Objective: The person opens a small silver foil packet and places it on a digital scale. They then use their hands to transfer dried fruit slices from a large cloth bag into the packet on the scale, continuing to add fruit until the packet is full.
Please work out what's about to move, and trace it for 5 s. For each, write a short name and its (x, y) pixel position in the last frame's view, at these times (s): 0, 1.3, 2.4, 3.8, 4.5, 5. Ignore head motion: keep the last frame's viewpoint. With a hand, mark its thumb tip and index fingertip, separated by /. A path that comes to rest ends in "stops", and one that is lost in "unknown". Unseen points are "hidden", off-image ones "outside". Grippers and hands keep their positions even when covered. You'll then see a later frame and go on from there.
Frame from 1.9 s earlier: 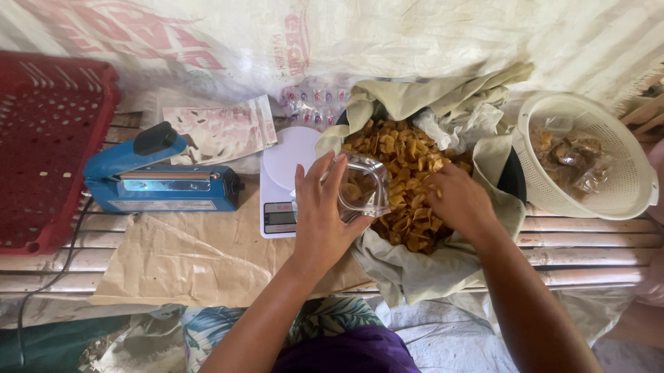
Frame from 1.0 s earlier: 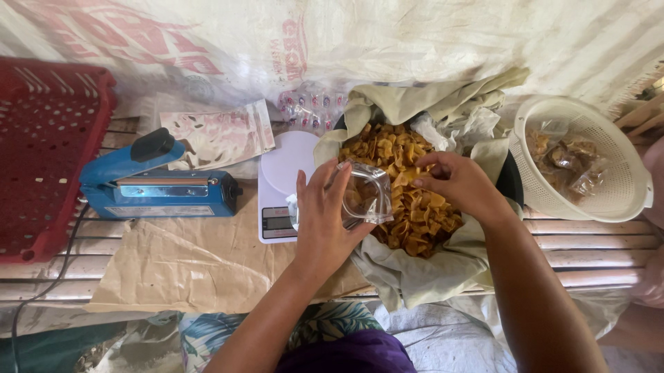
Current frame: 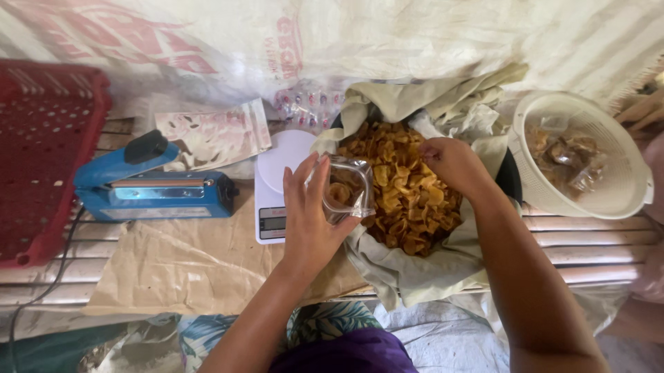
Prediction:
right hand: (425, 160)/(421, 152) (428, 164)/(427, 164) (392, 162)/(391, 150) (416, 167)/(415, 162) (397, 183)/(396, 165) (444, 176)/(431, 167)

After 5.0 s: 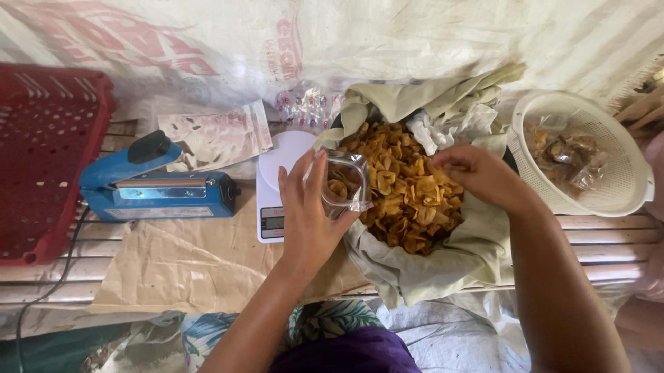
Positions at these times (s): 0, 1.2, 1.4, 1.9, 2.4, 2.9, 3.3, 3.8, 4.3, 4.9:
small silver foil packet: (343, 183) (338, 185) (331, 182) (343, 185) (357, 192) (356, 185) (359, 182) (357, 182) (358, 179) (350, 179)
left hand: (359, 212)/(320, 153) (354, 212)/(314, 156) (350, 209)/(308, 153) (357, 214)/(320, 156) (371, 219)/(340, 161) (373, 217)/(333, 155) (372, 211)/(337, 152) (374, 210)/(335, 151) (371, 210)/(336, 150) (372, 206)/(328, 150)
right hand: (446, 173)/(433, 164) (363, 183)/(358, 151) (396, 185)/(391, 172) (418, 186)/(418, 180) (429, 153)/(421, 143) (392, 153)/(397, 139) (414, 136)/(412, 131) (388, 165)/(396, 158) (397, 131)/(389, 122) (411, 183)/(404, 175)

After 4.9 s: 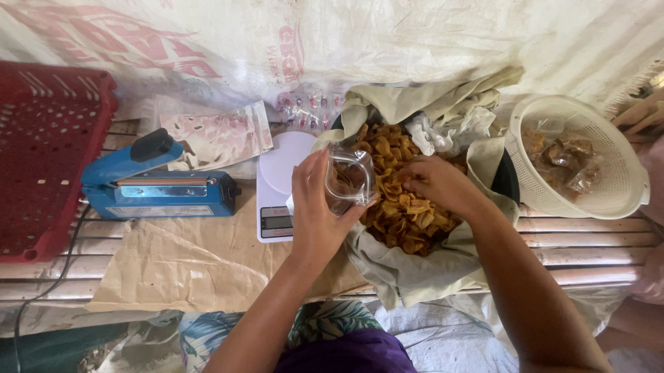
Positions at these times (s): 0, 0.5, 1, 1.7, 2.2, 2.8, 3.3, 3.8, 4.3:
small silver foil packet: (348, 179) (346, 179) (345, 183) (341, 186) (344, 189) (343, 190) (347, 189) (329, 168) (318, 147)
dried fruit slice: hidden hidden hidden hidden (413, 149) (420, 138) (373, 168) hidden hidden
left hand: (369, 206)/(326, 151) (367, 207)/(324, 150) (365, 211)/(324, 153) (362, 213)/(319, 156) (363, 218)/(321, 160) (362, 218)/(321, 162) (365, 218)/(327, 160) (331, 210)/(263, 169) (287, 184)/(305, 179)
right hand: (408, 185)/(402, 177) (409, 178)/(410, 167) (414, 185)/(411, 169) (416, 167)/(418, 165) (421, 150)/(422, 145) (429, 139)/(429, 133) (384, 159)/(381, 150) (347, 175)/(349, 170) (334, 150)/(332, 139)

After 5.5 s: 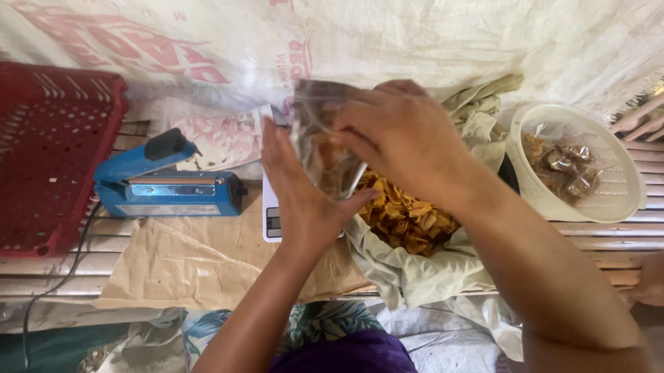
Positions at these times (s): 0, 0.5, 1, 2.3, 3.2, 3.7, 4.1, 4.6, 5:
small silver foil packet: (328, 140) (318, 152) (326, 163) (351, 167) (324, 163) (311, 168) (334, 175) (349, 173) (301, 162)
left hand: (366, 190)/(277, 135) (333, 182)/(282, 123) (339, 191)/(298, 134) (356, 196)/(324, 133) (338, 190)/(295, 137) (327, 193)/(282, 139) (344, 205)/(309, 148) (356, 204)/(325, 144) (322, 188)/(270, 136)
right hand: (331, 141)/(343, 136) (379, 125)/(380, 127) (396, 118)/(393, 114) (409, 120)/(403, 112) (440, 173)/(426, 169) (394, 212)/(383, 193) (401, 149)/(403, 144) (392, 131)/(379, 126) (348, 175)/(339, 153)

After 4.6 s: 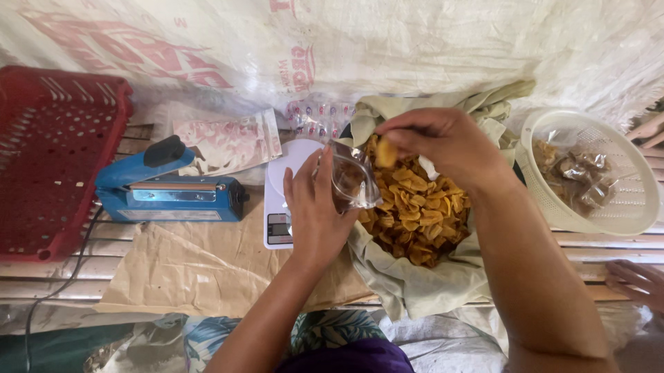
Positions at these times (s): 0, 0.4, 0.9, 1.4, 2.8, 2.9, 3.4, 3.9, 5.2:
small silver foil packet: (350, 179) (300, 169) (308, 172) (299, 172) (300, 184) (306, 186) (307, 188) (304, 188) (316, 193)
left hand: (357, 211)/(325, 150) (321, 194)/(268, 143) (328, 195)/(277, 145) (319, 195)/(268, 148) (319, 203)/(269, 159) (325, 205)/(276, 160) (327, 206)/(278, 160) (324, 208)/(275, 161) (335, 212)/(289, 167)
right hand: (394, 137)/(381, 132) (350, 181)/(341, 157) (414, 172)/(406, 152) (405, 158)/(398, 142) (413, 204)/(405, 190) (422, 192)/(415, 184) (405, 223)/(396, 196) (436, 166)/(426, 152) (431, 170)/(434, 163)

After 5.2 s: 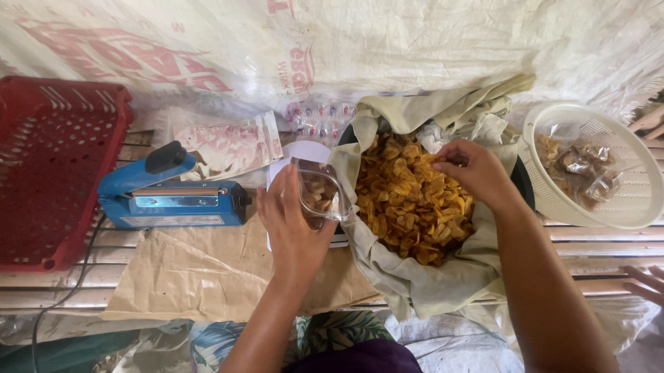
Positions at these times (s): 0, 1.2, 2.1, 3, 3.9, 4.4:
small silver foil packet: (320, 193) (321, 155) (334, 128) (351, 147) (340, 147) (340, 144)
left hand: (339, 212)/(291, 166) (340, 177)/(295, 126) (346, 158)/(311, 97) (360, 181)/(332, 117) (359, 179)/(319, 118) (354, 174)/(316, 115)
right hand: (434, 166)/(437, 159) (406, 197)/(405, 186) (394, 204)/(396, 192) (410, 108)/(409, 100) (433, 177)/(425, 164) (407, 196)/(409, 192)

